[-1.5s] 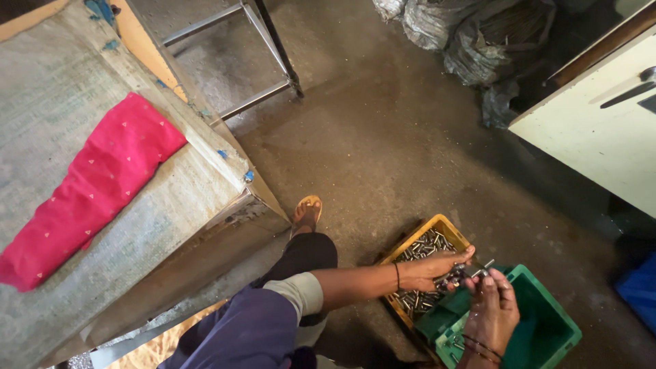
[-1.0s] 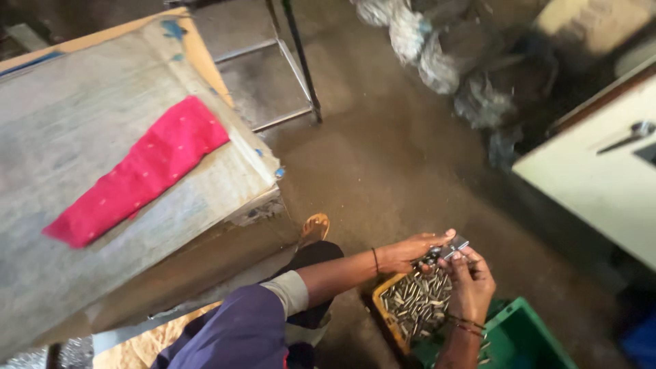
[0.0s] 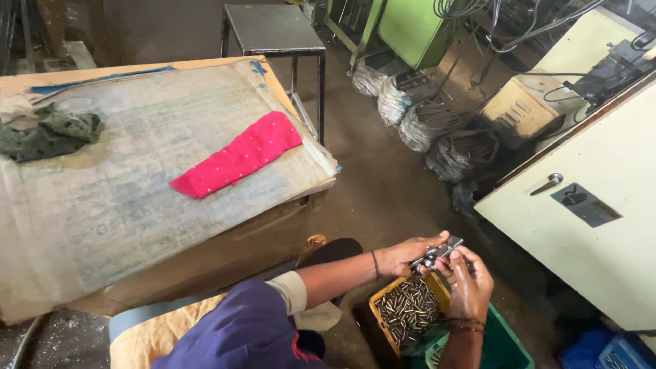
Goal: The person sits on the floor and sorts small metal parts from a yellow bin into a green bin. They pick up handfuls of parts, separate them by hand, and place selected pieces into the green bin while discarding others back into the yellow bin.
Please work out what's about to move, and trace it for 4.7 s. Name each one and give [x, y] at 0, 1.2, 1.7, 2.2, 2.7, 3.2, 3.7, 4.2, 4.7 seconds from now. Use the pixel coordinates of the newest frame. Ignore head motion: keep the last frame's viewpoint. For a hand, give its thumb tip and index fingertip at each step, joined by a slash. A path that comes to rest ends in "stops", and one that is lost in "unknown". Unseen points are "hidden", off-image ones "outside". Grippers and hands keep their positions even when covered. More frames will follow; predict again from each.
flat metal gauge: [449, 246] [343, 170] [437, 213] [439, 270] [443, 283] [440, 296] [423, 298] [428, 287] [436, 288]
handful of metal pins: [424, 262] [332, 193] [424, 232] [422, 282] [425, 293] [425, 301] [410, 302] [415, 294] [425, 300]
left hand: [445, 234]/[447, 253] [333, 158]/[349, 174] [430, 203]/[435, 222] [432, 258]/[434, 272] [436, 272]/[438, 284] [437, 276]/[443, 300] [423, 275]/[423, 293] [425, 268]/[426, 286] [430, 274]/[430, 290]
right hand: [457, 254]/[456, 250] [353, 181]/[351, 173] [475, 238]/[463, 237] [426, 279]/[429, 281] [443, 288]/[445, 292] [454, 293]/[452, 291] [433, 301]/[433, 301] [449, 305]/[440, 306] [368, 325]/[368, 333]

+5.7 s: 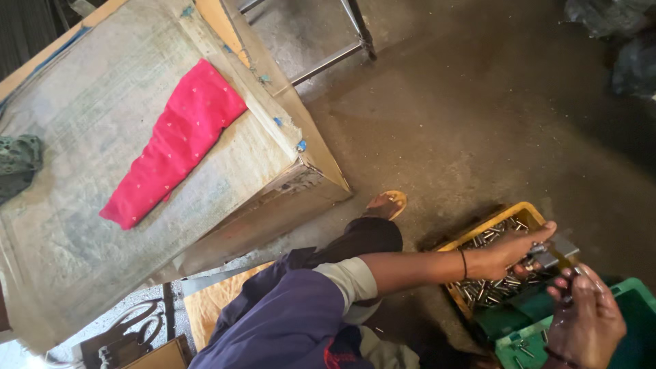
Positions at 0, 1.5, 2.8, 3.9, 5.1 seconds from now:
flat metal gauge: [557, 252] [564, 249] [560, 263] [563, 264] [571, 268]
small bunch of metal pins: [570, 287] [551, 284] [553, 295] [554, 295] hidden
left hand: [551, 226]/[547, 253] [550, 233]/[550, 255] [566, 238]/[558, 267] [572, 245]/[556, 271] [574, 244]/[564, 269]
right hand: [579, 285]/[579, 278] [533, 263]/[552, 253] [567, 280]/[573, 272] [566, 279]/[570, 272] [557, 278]/[560, 264]

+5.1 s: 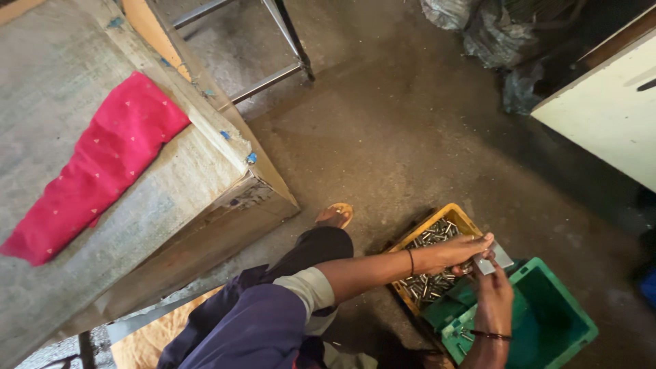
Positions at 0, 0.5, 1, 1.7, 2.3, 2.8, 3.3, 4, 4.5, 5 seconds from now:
flat metal gauge: [493, 257] [499, 257] [486, 245] [482, 241] [479, 226] [473, 221] [474, 230] [482, 244] stops
handful of metal pins: [465, 266] [466, 266] [465, 256] [463, 251] [462, 241] [458, 236] [459, 244] [462, 255] [462, 252] [465, 250]
left hand: [493, 237]/[488, 259] [493, 237]/[495, 259] [482, 219]/[479, 244] [487, 218]/[480, 243] [472, 202]/[472, 225] [460, 200]/[467, 220] [465, 206]/[472, 226] [488, 223]/[483, 247] [481, 216]/[476, 240] [485, 216]/[483, 240]
right hand: [483, 268]/[485, 255] [487, 267]/[492, 257] [497, 261]/[500, 251] [487, 255]/[487, 249] [488, 251]/[480, 250] [460, 245]/[467, 241] [502, 253]/[494, 245] [487, 254]/[485, 248] [488, 255]/[490, 248] [486, 255]/[491, 249]

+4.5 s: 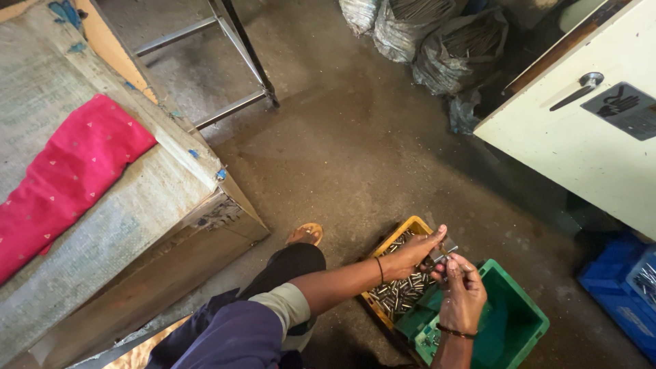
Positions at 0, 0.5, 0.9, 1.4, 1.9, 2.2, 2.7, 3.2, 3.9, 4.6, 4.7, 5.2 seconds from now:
flat metal gauge: [443, 251] [444, 249] [447, 254] [445, 246] [446, 251] [445, 252] [446, 249] [448, 251] [436, 245] [428, 255] [425, 259] [424, 260]
handful of metal pins: [428, 262] [431, 260] [432, 265] [432, 257] [430, 262] [431, 264] [432, 262] [433, 265] [424, 260] [418, 265] [415, 268] [414, 270]
left hand: [442, 227]/[440, 250] [446, 226]/[446, 249] [448, 231]/[444, 254] [439, 227]/[437, 246] [441, 228]/[441, 248] [444, 229]/[443, 250] [444, 225]/[443, 247] [447, 228]/[445, 250] [424, 225]/[437, 248] [426, 232]/[429, 259] [423, 233]/[426, 258] [425, 234]/[423, 259]
right hand: [452, 263]/[453, 256] [450, 264]/[454, 257] [451, 263]/[454, 257] [430, 261]/[436, 265] [467, 265]/[464, 257] [460, 261]/[455, 254] [454, 260]/[454, 254] [454, 260]/[453, 255] [433, 266]/[438, 265] [440, 267]/[437, 259] [437, 267]/[434, 260] [434, 267]/[430, 261]

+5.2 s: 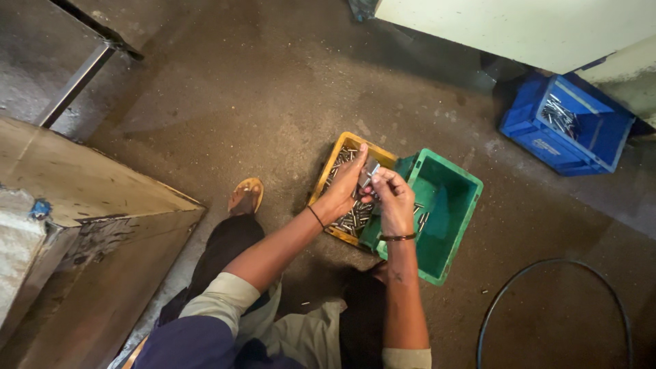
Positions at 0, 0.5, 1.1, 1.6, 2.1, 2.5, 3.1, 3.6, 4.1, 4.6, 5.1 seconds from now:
flat metal gauge: [368, 172] [363, 169] [365, 171] [367, 171] [367, 172] [368, 173] [361, 167] [359, 161] [362, 170] [364, 172] [359, 164]
left hand: [361, 147]/[367, 171] [352, 144]/[361, 164] [357, 144]/[366, 165] [359, 144]/[365, 165] [365, 146]/[368, 169] [364, 145]/[369, 170] [352, 140]/[378, 157] [351, 137]/[376, 151] [357, 142]/[374, 160] [365, 146]/[379, 166] [355, 139]/[371, 155]
right hand: [378, 176]/[374, 171] [351, 186]/[361, 182] [376, 178]/[374, 169] [375, 178]/[373, 170] [373, 178]/[371, 172] [376, 173]/[370, 169] [369, 173]/[375, 173] [380, 170]/[380, 168] [372, 175]/[369, 170] [371, 175]/[369, 171] [356, 181]/[362, 174]

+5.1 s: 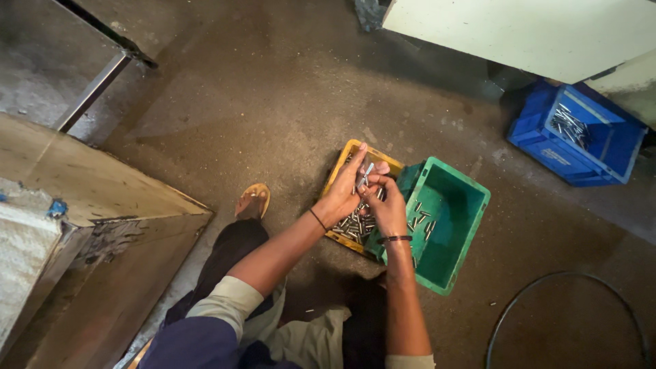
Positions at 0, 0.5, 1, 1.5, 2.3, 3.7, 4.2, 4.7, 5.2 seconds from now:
small bunch of metal pins: hidden hidden hidden hidden [382, 188] [372, 197] [379, 196] [377, 199] [373, 199]
left hand: [362, 146]/[378, 163] [357, 141]/[374, 158] [357, 142]/[370, 157] [358, 141]/[370, 155] [355, 136]/[370, 146] [355, 138]/[374, 150] [360, 139]/[371, 149] [367, 143]/[384, 161] [364, 143]/[384, 156]
right hand: [362, 188]/[368, 181] [378, 175]/[375, 172] [368, 181]/[369, 172] [369, 179]/[368, 170] [363, 181]/[369, 179] [373, 174]/[370, 172] [380, 179]/[375, 176] [376, 177]/[373, 174] [371, 177]/[368, 176]

